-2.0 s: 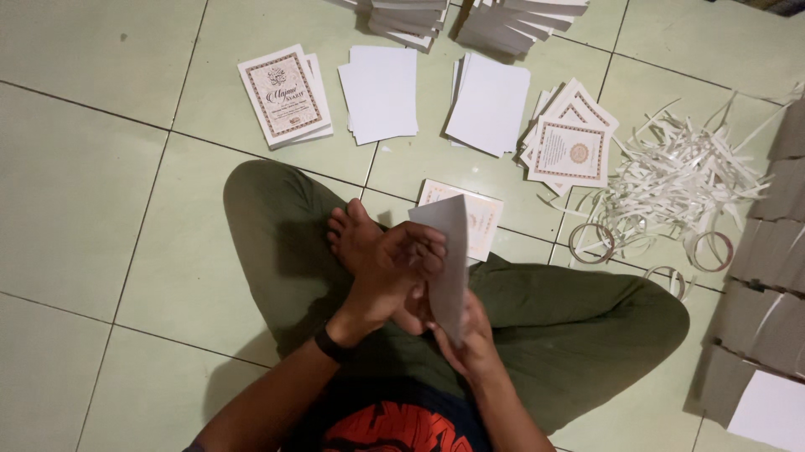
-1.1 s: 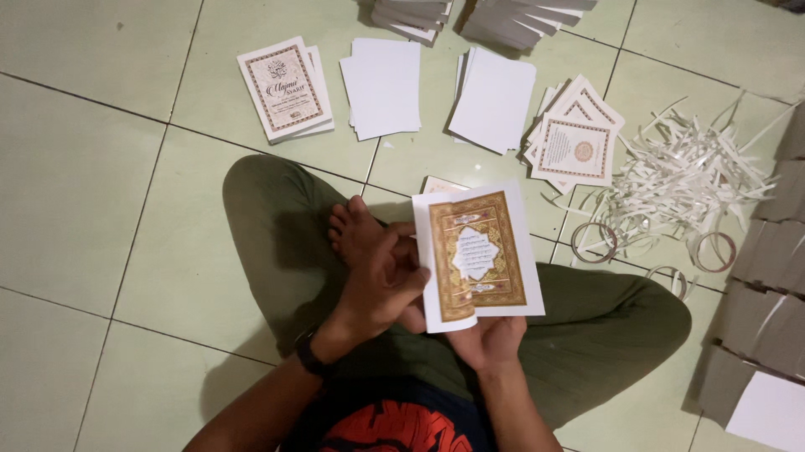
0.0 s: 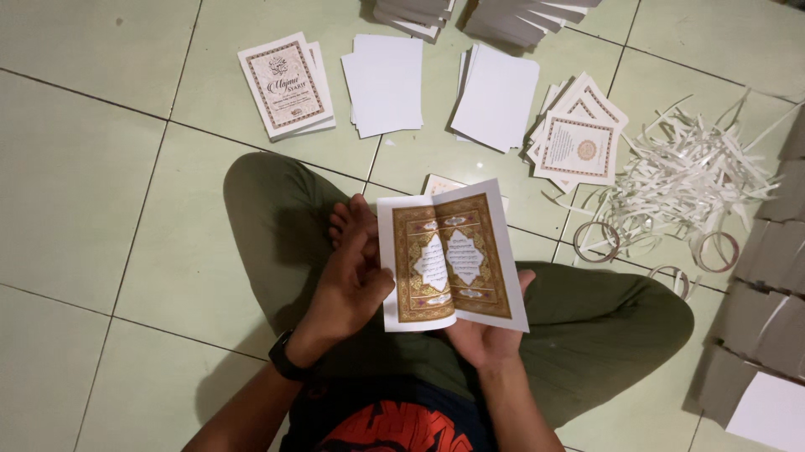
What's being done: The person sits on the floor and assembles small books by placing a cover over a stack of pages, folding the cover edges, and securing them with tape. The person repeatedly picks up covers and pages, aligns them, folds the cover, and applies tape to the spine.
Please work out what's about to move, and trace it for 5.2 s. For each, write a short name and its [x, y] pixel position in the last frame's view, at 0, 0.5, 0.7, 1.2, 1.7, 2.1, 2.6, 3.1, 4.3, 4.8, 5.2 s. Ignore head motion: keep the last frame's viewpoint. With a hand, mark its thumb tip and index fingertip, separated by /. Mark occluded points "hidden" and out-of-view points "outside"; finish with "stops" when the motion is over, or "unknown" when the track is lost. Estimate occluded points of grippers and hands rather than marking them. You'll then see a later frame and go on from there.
folded white endpaper with gold ornament inside: [450, 260] [431, 294] [464, 241] [466, 223] [472, 206] [472, 199] stops
left hand: [378, 255]/[396, 213] [422, 257]/[417, 241] [434, 205]/[429, 204] [437, 191]/[430, 189] [438, 171]/[433, 179] [431, 167]/[430, 170] [435, 161]/[430, 158] stops
right hand: [534, 274]/[464, 239] [465, 279]/[481, 238] [500, 233]/[521, 215] [499, 213]/[515, 204] [508, 202]/[519, 194] [511, 196]/[522, 184] [510, 196]/[516, 193] stops

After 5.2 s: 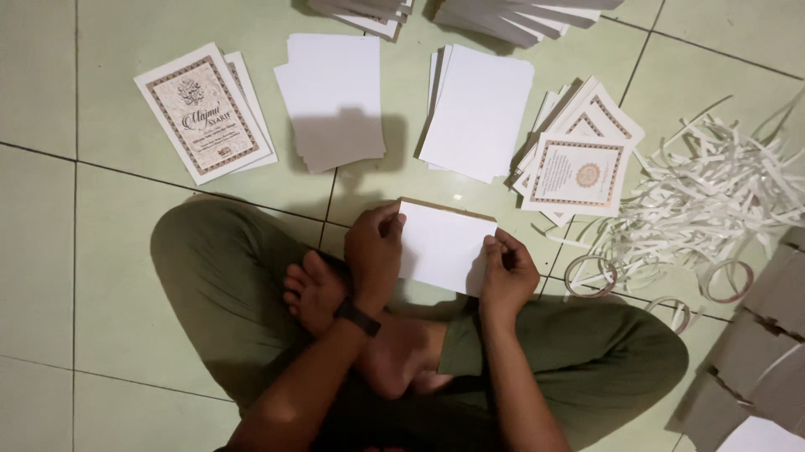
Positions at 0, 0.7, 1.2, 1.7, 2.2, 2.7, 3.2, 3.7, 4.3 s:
folded white endpaper with gold ornament inside: [444, 247] [440, 243] [435, 247] [441, 262] [493, 417] [508, 424] [483, 435] [472, 432] [594, 421]
small book block with bordered pages: [447, 211] [447, 211] [447, 211] [455, 216] [487, 299] [481, 323] [494, 326] [506, 332] [532, 345]
left hand: [402, 213]/[398, 205] [434, 214]/[398, 203] [416, 207]/[402, 207] [400, 220]/[391, 214] [467, 403]/[495, 374] [457, 364]/[481, 359] [447, 346]/[499, 358] [451, 342]/[513, 357] [581, 391]/[580, 374]
right hand: [490, 239]/[497, 233] [442, 214]/[495, 219] [471, 218]/[490, 220] [480, 264]/[496, 249] [532, 422]/[566, 423] outside outside outside outside/[607, 442]

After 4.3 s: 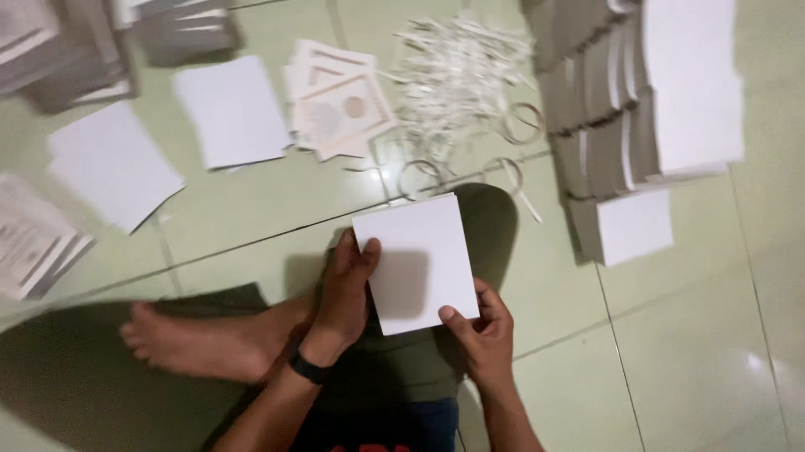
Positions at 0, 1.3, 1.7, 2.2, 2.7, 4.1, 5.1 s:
folded white endpaper with gold ornament inside: [416, 265] [660, 217] [654, 210] [655, 209] [655, 213] [630, 233] [630, 233]
small book block with bordered pages: [416, 265] [656, 222] [651, 214] [652, 212] [652, 215] [627, 237] [627, 237]
small book block with bordered pages: hidden hidden hidden hidden hidden outside [170, 311]
left hand: [375, 242]/[382, 236] [490, 278]/[501, 263] [488, 278]/[499, 266] [486, 280]/[498, 272] [487, 279]/[498, 272] [249, 321]/[242, 302] [219, 340]/[237, 308]
right hand: [444, 310]/[453, 280] [614, 238]/[687, 239] [607, 224]/[634, 214] [590, 227]/[636, 209] [579, 229]/[638, 211] outside [197, 399]/[183, 346]

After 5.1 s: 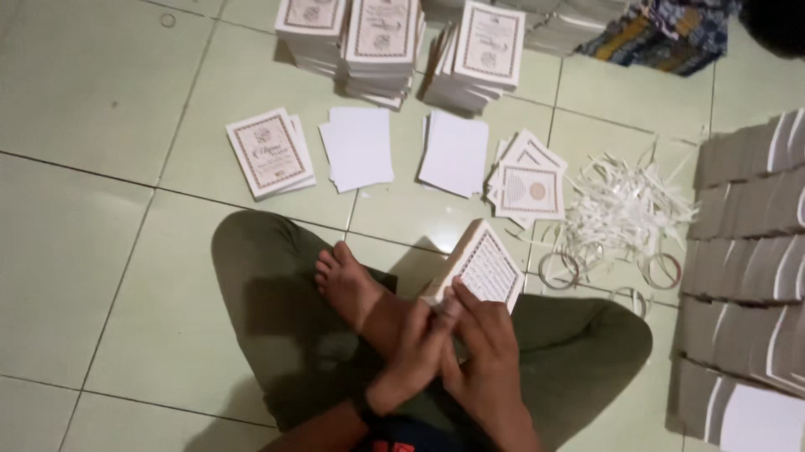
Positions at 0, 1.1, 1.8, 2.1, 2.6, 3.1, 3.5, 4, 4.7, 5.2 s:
small book block with bordered pages: [481, 270] [480, 350] [473, 341] [468, 345] [473, 324] [474, 313] [467, 323] [450, 253] stops
thin white tape backing strip: hidden hidden hidden hidden hidden [490, 308] [519, 286] [652, 243] hidden hidden
left hand: [452, 308]/[454, 293] [473, 373]/[477, 292] [475, 375]/[472, 295] [469, 366]/[468, 292] [478, 360]/[468, 283] [468, 361]/[465, 283] [457, 314]/[457, 273] [433, 232]/[429, 218] [417, 236]/[411, 223] [414, 224]/[409, 209]
right hand: [441, 339]/[448, 298] [504, 353]/[498, 336] [491, 338]/[490, 335] [494, 340]/[494, 335] [489, 333]/[491, 330] [491, 322]/[489, 325] [542, 279]/[540, 280] [640, 251]/[644, 258] [551, 200]/[573, 184] [566, 191]/[572, 185]

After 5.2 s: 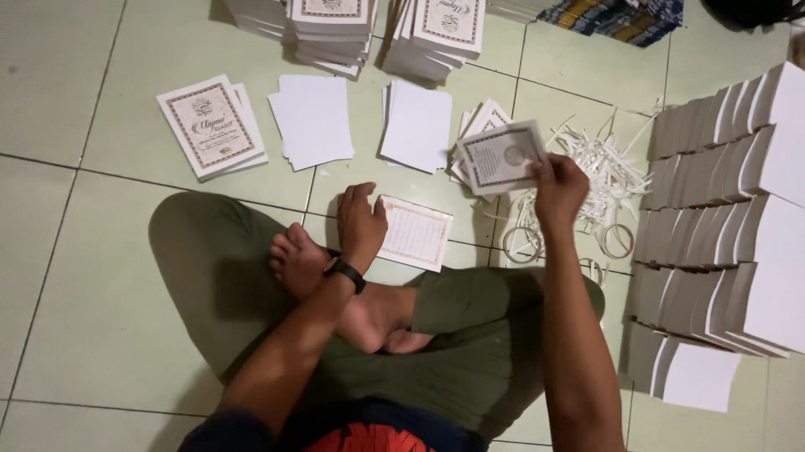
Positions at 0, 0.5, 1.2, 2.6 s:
printed sheet with border and round emblem: [504, 158] [496, 167] [489, 172] [489, 172]
folded white endpaper with gold ornament inside: [314, 119] [314, 119] [314, 119] [445, 282]
left hand: [379, 205]/[374, 189] [379, 215]/[383, 215] [400, 244]/[391, 251] [418, 263]/[421, 252]
right hand: [533, 168]/[539, 161] [526, 166]/[543, 151] [329, 158]/[320, 132] [508, 289]/[478, 276]

